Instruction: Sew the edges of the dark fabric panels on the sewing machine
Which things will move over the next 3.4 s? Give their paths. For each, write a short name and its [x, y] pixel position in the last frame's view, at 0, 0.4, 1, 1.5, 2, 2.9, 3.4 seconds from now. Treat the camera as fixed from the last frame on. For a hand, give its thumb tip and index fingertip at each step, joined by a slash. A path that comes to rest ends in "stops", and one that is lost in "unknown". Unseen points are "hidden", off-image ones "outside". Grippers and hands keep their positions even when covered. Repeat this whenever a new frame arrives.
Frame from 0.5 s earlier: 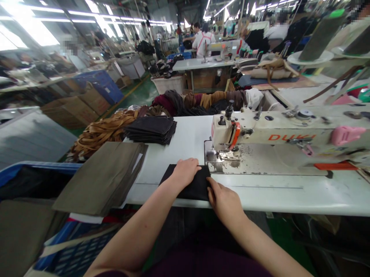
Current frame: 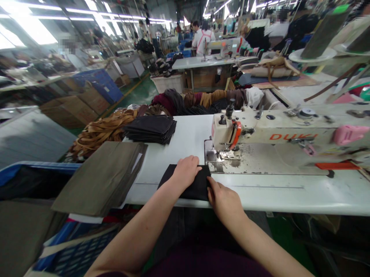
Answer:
folded black fabric panel: [184, 182] [183, 183] [196, 171] [197, 169] [197, 169] [197, 159] [198, 151]
left hand: [200, 167]/[198, 165] [202, 182]/[209, 173] [215, 173]/[221, 165] [216, 170]/[222, 162] [214, 170]/[220, 161] [212, 180]/[220, 174] [209, 169]/[218, 163]
right hand: [211, 189]/[209, 178] [212, 190]/[209, 179] [223, 180]/[222, 168] [224, 176]/[222, 165] [224, 177]/[222, 166] [222, 174]/[221, 166] [224, 174]/[220, 164]

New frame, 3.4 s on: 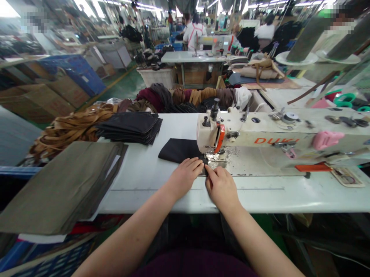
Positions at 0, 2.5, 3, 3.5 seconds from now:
folded black fabric panel: [183, 152] [179, 177] [182, 180] [179, 179]
left hand: [195, 172]/[204, 166] [174, 171]/[175, 158] [174, 177]/[169, 162] [172, 177]/[166, 162]

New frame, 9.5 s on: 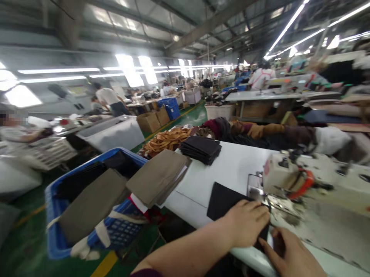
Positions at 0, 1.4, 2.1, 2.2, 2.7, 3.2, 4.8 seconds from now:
folded black fabric panel: [238, 214] [237, 209] [237, 208] [237, 209] [240, 201] [242, 188] [242, 190]
left hand: [268, 234]/[271, 217] [261, 222]/[273, 211] [261, 221]/[271, 210] [261, 221]/[271, 209] [259, 236]/[268, 231] [256, 216]/[267, 213] [237, 175]/[234, 176]
right hand: [264, 242]/[275, 245] [270, 235]/[278, 234] [271, 235]/[279, 234] [272, 236]/[279, 234] [273, 228]/[281, 228] [278, 229]/[281, 231] unknown

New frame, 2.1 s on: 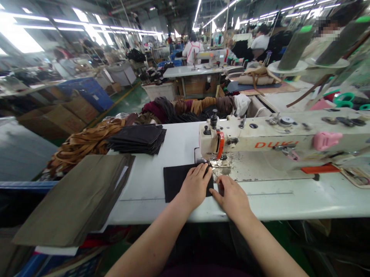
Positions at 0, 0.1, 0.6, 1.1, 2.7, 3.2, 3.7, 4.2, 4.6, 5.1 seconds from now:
folded black fabric panel: [188, 182] [189, 183] [189, 175] [189, 163] [192, 163] [131, 122] [137, 134] stops
left hand: [206, 182]/[212, 170] [207, 182]/[212, 170] [206, 196]/[212, 188] [203, 181]/[210, 174] [184, 153]/[182, 154] [119, 129]/[121, 129] [121, 153]/[116, 150] [96, 199]/[97, 195] [93, 201]/[94, 201] [56, 190]/[63, 190]
right hand: [214, 189]/[218, 186] [215, 190]/[218, 186] [215, 183]/[220, 180] [218, 182]/[220, 182] unknown

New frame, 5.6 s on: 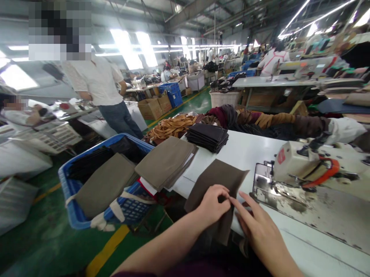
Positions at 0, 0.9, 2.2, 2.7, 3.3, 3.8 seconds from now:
olive fabric panel with black backing: [216, 196] [243, 200] [251, 225] [278, 245] [271, 238] [253, 209]
left hand: [227, 200]/[228, 198] [216, 193]/[208, 200] [246, 198]/[243, 193] [259, 203]/[253, 205] [250, 199]/[242, 199] [237, 180]/[238, 178]
right hand: [244, 216]/[233, 200] [264, 220]/[264, 230] [273, 253]/[263, 236] [282, 221]/[280, 228] [289, 224]/[291, 226] [288, 255]/[270, 227]

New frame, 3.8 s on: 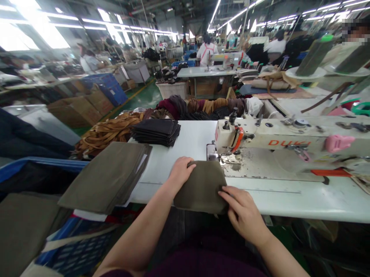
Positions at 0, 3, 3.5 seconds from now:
left hand: [193, 165]/[194, 163] [185, 171]/[182, 162] [178, 174]/[178, 168]
right hand: [234, 204]/[220, 192] [236, 215]/[224, 203] [233, 213]/[221, 201]

